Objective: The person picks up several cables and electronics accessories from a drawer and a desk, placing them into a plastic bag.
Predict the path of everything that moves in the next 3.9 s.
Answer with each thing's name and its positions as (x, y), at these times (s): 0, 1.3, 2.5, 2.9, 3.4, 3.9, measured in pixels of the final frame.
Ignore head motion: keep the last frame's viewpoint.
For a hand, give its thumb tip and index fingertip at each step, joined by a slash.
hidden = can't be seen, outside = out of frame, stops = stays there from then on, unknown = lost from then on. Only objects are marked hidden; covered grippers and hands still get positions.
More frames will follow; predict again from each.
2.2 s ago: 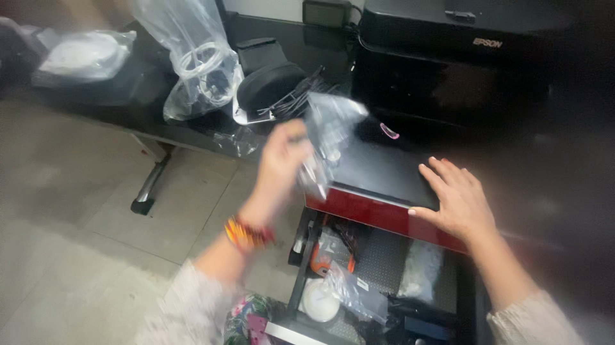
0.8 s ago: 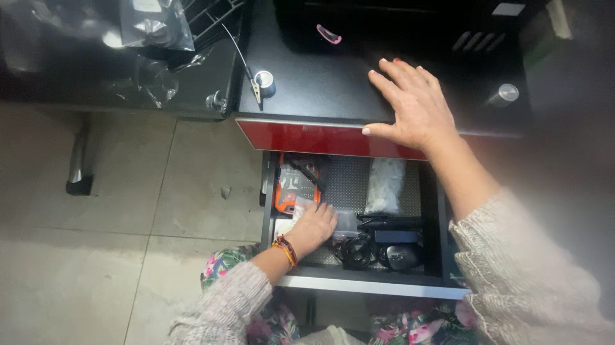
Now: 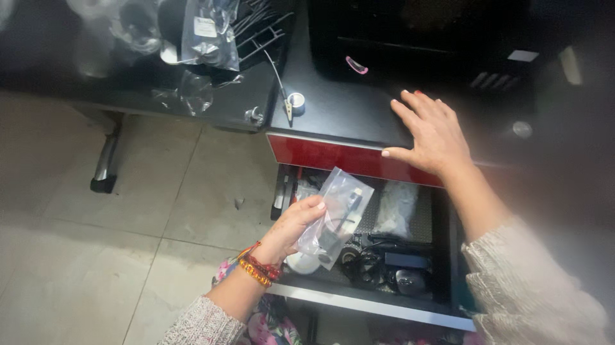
clear zip bag with cable: (336, 216) (243, 69) (248, 70) stops
black triangular folding stand: (327, 187) (327, 187) (362, 130) (360, 103) (349, 95) (349, 95)
left hand: (323, 208)/(336, 205) (272, 87)/(266, 60) (351, 159)/(353, 146) (354, 109)/(356, 90) (321, 243)/(313, 239) (383, 218)/(369, 207)

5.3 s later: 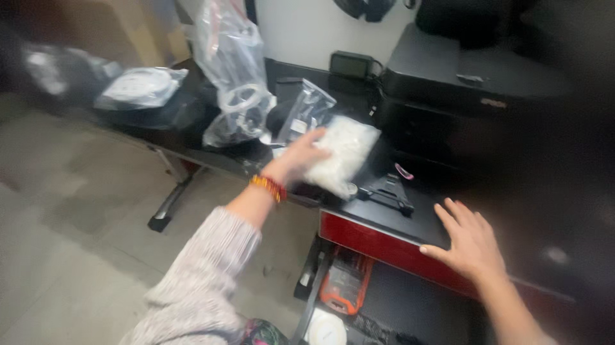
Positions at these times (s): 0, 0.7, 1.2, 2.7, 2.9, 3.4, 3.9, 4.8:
bag of white plastic pieces: (341, 155) (327, 152) stops
black mini tripod with phone clamp: (407, 326) (407, 326) (404, 340) (397, 344) (374, 344) outside outside outside
left hand: (328, 154)/(328, 134) (357, 240)/(366, 238) (375, 336)/(389, 326) (354, 331)/(374, 316) (342, 332)/(360, 318) outside (287, 275)/(313, 278) (306, 298)/(330, 295)
right hand: (419, 251)/(441, 205) (413, 254)/(431, 208) (412, 254)/(430, 209) (413, 272)/(432, 234) outside/(381, 335) outside outside outside

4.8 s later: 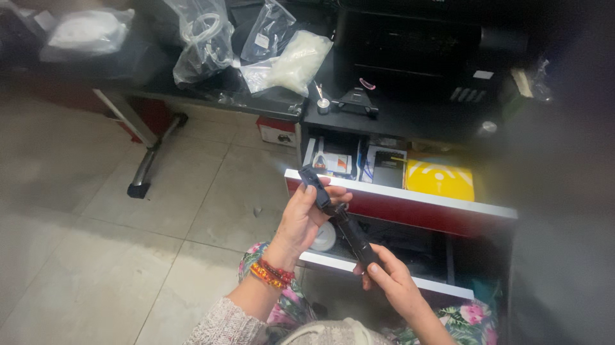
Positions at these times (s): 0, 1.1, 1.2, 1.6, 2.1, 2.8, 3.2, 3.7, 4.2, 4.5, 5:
black mini tripod with phone clamp: (344, 222) (369, 222) (379, 205) (384, 202) (388, 202) (375, 202) (375, 201) (375, 201) (385, 216) (386, 224) (371, 224)
left hand: (307, 184)/(325, 180) (361, 245)/(362, 219) (363, 257)/(364, 225) (358, 257)/(360, 232) (351, 246)/(349, 226) (349, 244)/(345, 231) (342, 225)/(351, 229) (355, 263)/(365, 233) (337, 249)/(350, 234) (332, 236)/(342, 226) (344, 242)/(342, 217)
right hand: (370, 265)/(360, 246) (360, 254)/(358, 241) (368, 248)/(365, 233) (367, 247)/(368, 226) (361, 247)/(367, 223) (375, 243)/(371, 221) (384, 236)/(373, 222) (382, 235)/(370, 221) (379, 240)/(366, 229) (374, 249)/(363, 228) (373, 248)/(368, 226)

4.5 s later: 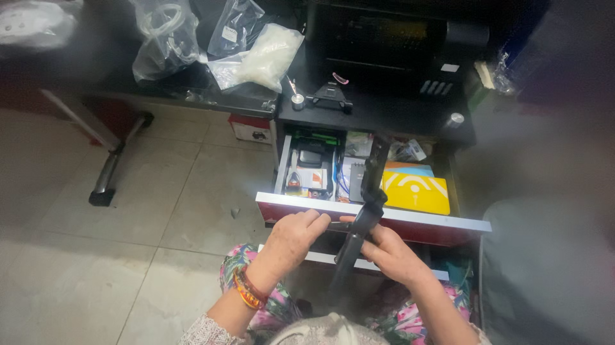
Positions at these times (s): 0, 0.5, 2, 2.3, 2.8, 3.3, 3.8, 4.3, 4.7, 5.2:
black mini tripod with phone clamp: (366, 217) (352, 218) (397, 78) (397, 79) (400, 67) (396, 68) (394, 66) (397, 60) (407, 60) (393, 175)
left hand: (314, 232)/(324, 221) (325, 237)/(323, 212) (397, 86)/(398, 68) (381, 91)/(380, 61) (401, 88)/(394, 71) (397, 90)/(389, 69) (393, 82)/(383, 63) (394, 69)/(386, 42) (414, 73)/(410, 51) (405, 199)/(408, 171)
right hand: (356, 242)/(344, 222) (354, 240)/(349, 220) (400, 208)/(396, 195) (404, 206)/(399, 194) (400, 205)/(397, 195) (402, 206)/(398, 196) (401, 203)/(397, 196) (402, 205)/(397, 196) (401, 203)/(398, 194) (421, 202)/(419, 194)

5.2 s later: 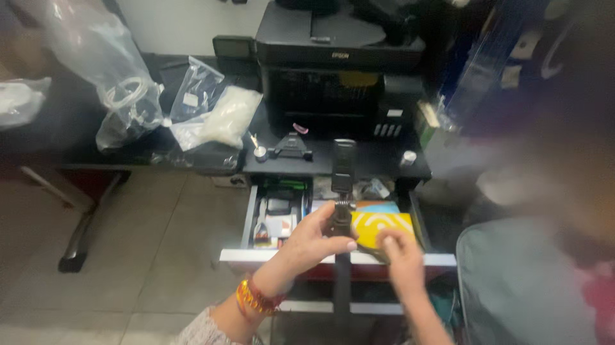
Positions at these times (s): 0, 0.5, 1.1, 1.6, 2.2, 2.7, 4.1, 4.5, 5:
black mini tripod with phone clamp: (341, 222) (331, 273) (329, 279) (330, 283) (320, 272) (319, 274) (319, 288) stops
left hand: (353, 245)/(355, 217) (339, 296)/(342, 270) (335, 302)/(340, 263) (331, 308)/(334, 268) (307, 286)/(316, 256) (310, 293)/(318, 261) (318, 311)/(338, 282) (322, 312)/(340, 285) (322, 311)/(336, 287)
right hand: (383, 242)/(381, 234) (340, 232)/(339, 214) (351, 222)/(345, 216) (359, 219)/(350, 221) (338, 267)/(347, 233) (341, 267)/(348, 240) (354, 266)/(352, 231) (368, 250)/(360, 234) (366, 243)/(357, 231)

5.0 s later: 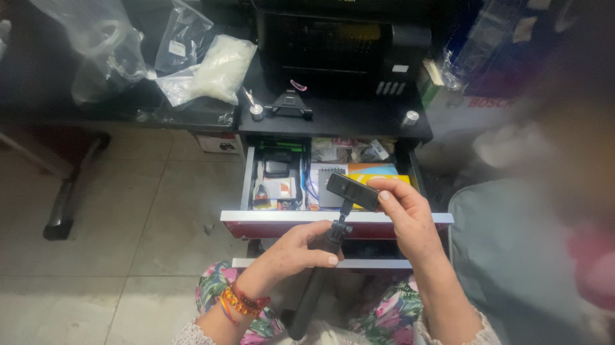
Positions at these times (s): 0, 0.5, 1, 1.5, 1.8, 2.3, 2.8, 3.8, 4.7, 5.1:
black mini tripod with phone clamp: (332, 241) (335, 240) (329, 233) (326, 234) (324, 237) (327, 231) (332, 240) (318, 194) (321, 226) (330, 236)
left hand: (334, 261)/(346, 239) (334, 262)/(344, 232) (331, 256)/(336, 226) (330, 242)/(333, 211) (332, 239)/(332, 214) (335, 251)/(340, 220) (337, 257)/(336, 227) (323, 201)/(317, 178) (329, 252)/(331, 223) (336, 261)/(337, 238)
right hand: (379, 196)/(369, 184) (361, 213)/(362, 185) (361, 229)/(359, 216) (342, 263)/(351, 218) (343, 253)/(347, 214) (362, 226)/(364, 202) (362, 182)/(354, 181) (317, 251)/(321, 210) (378, 202)/(361, 183) (359, 201)/(352, 174)

